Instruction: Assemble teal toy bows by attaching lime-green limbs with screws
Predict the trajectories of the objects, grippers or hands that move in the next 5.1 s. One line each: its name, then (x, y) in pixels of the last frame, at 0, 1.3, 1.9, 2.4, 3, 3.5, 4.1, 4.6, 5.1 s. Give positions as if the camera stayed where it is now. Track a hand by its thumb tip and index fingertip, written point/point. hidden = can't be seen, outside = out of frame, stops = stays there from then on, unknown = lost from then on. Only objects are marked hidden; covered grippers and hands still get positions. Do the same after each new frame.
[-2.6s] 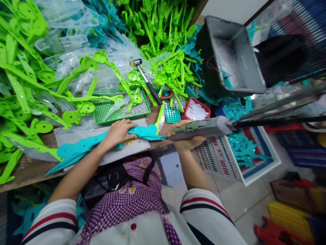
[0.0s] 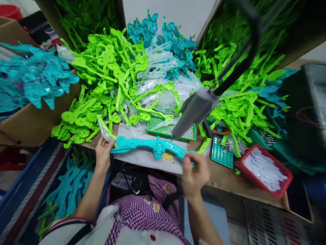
teal toy bow with lime-green limbs: (158, 146) (158, 152) (155, 153) (155, 160) (162, 144) (162, 147) (168, 148) (172, 151) (169, 152)
left hand: (115, 137)/(108, 132) (103, 142)/(106, 141) (101, 141)/(105, 141) (95, 143)/(97, 139) (156, 175)/(153, 159) (202, 170)/(195, 162) (205, 174)/(198, 166) (209, 177)/(201, 168) (203, 174)/(196, 160)
right hand: (180, 154)/(179, 154) (128, 151)/(124, 163) (129, 164)/(126, 172) (218, 151)/(213, 153) (255, 156)/(242, 162) (303, 181)/(255, 169) (307, 184)/(259, 173) (293, 168)/(258, 163) outside/(275, 195)

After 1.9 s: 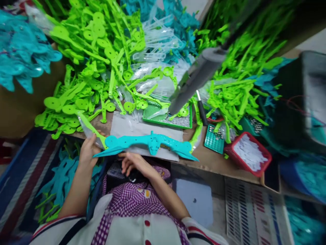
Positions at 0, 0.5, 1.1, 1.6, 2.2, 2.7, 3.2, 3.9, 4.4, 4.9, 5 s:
teal toy bow with lime-green limbs: (153, 142) (154, 149) (161, 133) (162, 136) (168, 137) (173, 139) (170, 140) (164, 136) (161, 131) (155, 129) (155, 129)
left hand: (96, 131)/(100, 131) (89, 133)/(91, 130) (155, 163)/(151, 148) (198, 157)/(192, 149) (202, 160)/(195, 153) (206, 163)/(198, 155) (200, 161)/(193, 147) (192, 158)/(189, 147) (157, 133)/(157, 123) (156, 131)/(151, 121) (156, 130)/(150, 121)
right hand: (128, 154)/(125, 162) (214, 139)/(208, 141) (250, 143)/(236, 148) (292, 163)/(249, 154) (296, 165)/(253, 157) (287, 152)/(254, 149) (318, 188)/(266, 176) (297, 182)/(250, 170) (257, 155)/(234, 155) (253, 156)/(248, 156) (250, 152)/(249, 151)

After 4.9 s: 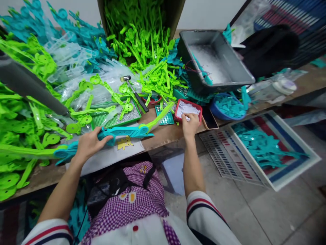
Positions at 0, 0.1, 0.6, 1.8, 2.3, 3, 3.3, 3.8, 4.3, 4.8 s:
teal toy bow with lime-green limbs: (106, 135) (107, 135) (106, 135) (106, 136) (105, 137) (108, 141) (108, 140) (106, 142) (106, 155) (102, 150)
small black-handled hammer: (135, 94) (135, 94) (135, 94) (135, 94) (135, 94) (134, 95) (134, 93) (131, 88) (153, 115) (149, 155)
left hand: (109, 136)/(102, 130) (109, 135)/(102, 130) (109, 136)/(101, 130) (111, 136)/(104, 131) (112, 138)/(104, 131) (112, 140)/(105, 133) (112, 141)/(106, 134) (110, 144)/(104, 138) (111, 164)/(111, 145) (101, 163)/(110, 147)
right hand: (185, 116)/(184, 116) (185, 114)/(185, 112) (189, 109)/(189, 112) (129, 136)/(132, 128) (127, 135)/(128, 126) (132, 100)/(131, 100) (131, 92)/(132, 91) (126, 77)/(126, 86) (154, 118)/(152, 118) (146, 158)/(144, 156)

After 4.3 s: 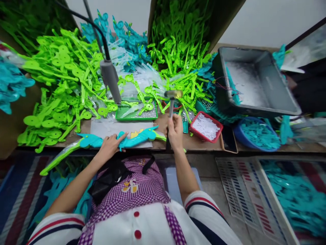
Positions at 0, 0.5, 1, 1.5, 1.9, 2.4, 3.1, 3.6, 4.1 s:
teal toy bow with lime-green limbs: (121, 140) (119, 135) (118, 138) (119, 138) (126, 134) (132, 132) (132, 130) (132, 131) (128, 122)
small black-handled hammer: (171, 117) (156, 153) (156, 153) (162, 151) (180, 157) (131, 131) (106, 141) (132, 117) (159, 92)
left hand: (123, 149)/(127, 133) (116, 145)/(126, 135) (116, 145)/(126, 138) (116, 145)/(126, 138) (123, 142)/(132, 135) (102, 139)/(102, 133) (77, 150)/(78, 154) (79, 151)/(77, 151) (62, 129)/(59, 132)
right hand: (170, 118)/(169, 119) (154, 153)/(152, 152) (155, 150)/(153, 151) (162, 149)/(160, 150) (178, 151)/(175, 153) (123, 130)/(123, 121) (106, 143)/(101, 137) unknown

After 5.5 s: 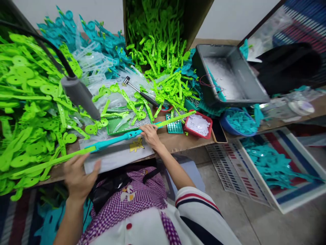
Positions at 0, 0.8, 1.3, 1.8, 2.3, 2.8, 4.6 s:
teal toy bow with lime-green limbs: (127, 136) (119, 144) (111, 141) (116, 137) (120, 132) (115, 136) outside
right hand: (139, 132)/(137, 129) (159, 143)/(155, 137) (155, 131)/(148, 126) (156, 125)/(150, 120) (161, 122)/(156, 117) (162, 131)/(157, 126) (129, 224)/(112, 219)

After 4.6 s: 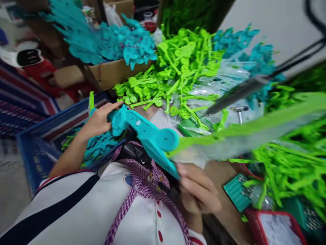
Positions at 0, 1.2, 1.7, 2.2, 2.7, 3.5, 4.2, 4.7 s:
teal toy bow with lime-green limbs: (122, 120) (93, 149) hidden hidden hidden hidden hidden hidden
teal bow half-shell with red wires: outside outside outside outside outside hidden (229, 133) (223, 129)
left hand: (116, 118)/(124, 103) (99, 147)/(97, 146) (109, 112)/(110, 109) (164, 105)/(164, 101) (164, 125)/(164, 120) (224, 160)/(232, 150) (202, 150)/(199, 143) (196, 154)/(198, 141)
right hand: (157, 182)/(153, 166) (115, 146)/(113, 144) (135, 143)/(133, 142) (227, 174)/(222, 168) unknown

